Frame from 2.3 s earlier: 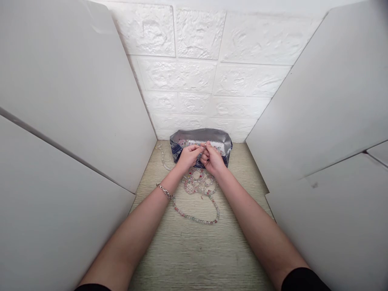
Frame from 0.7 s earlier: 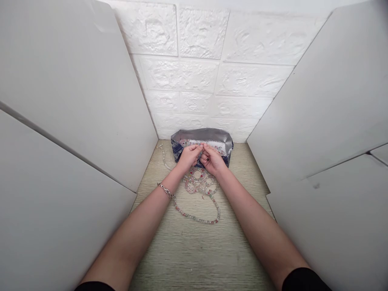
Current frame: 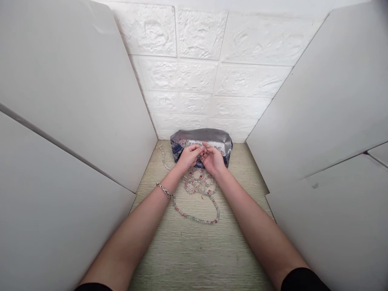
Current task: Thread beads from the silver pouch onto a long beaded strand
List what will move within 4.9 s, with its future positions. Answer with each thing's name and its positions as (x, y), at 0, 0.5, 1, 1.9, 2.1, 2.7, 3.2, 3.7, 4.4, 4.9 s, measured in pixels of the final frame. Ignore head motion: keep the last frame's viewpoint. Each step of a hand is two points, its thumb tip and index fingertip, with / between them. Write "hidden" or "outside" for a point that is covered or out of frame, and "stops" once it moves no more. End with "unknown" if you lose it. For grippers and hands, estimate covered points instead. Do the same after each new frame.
right hand: (206, 150)/(205, 143) (208, 147)/(208, 145) (209, 144)/(208, 144) stops

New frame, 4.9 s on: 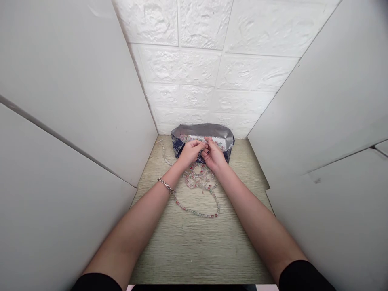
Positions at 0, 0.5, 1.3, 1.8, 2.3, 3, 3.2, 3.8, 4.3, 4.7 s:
left hand: (206, 144)/(204, 148) (205, 144)/(203, 147) (204, 142)/(203, 148) (203, 145)/(203, 146) (198, 145)/(198, 147) (199, 144)/(197, 145) (199, 143)/(198, 145) (200, 143)/(198, 145) (199, 142)/(197, 144) (201, 142)/(200, 144)
right hand: (209, 137)/(206, 139) (208, 138)/(204, 139) (204, 140)/(204, 142) (205, 141)/(203, 142) (204, 151)/(207, 140) (206, 140)/(205, 137) stops

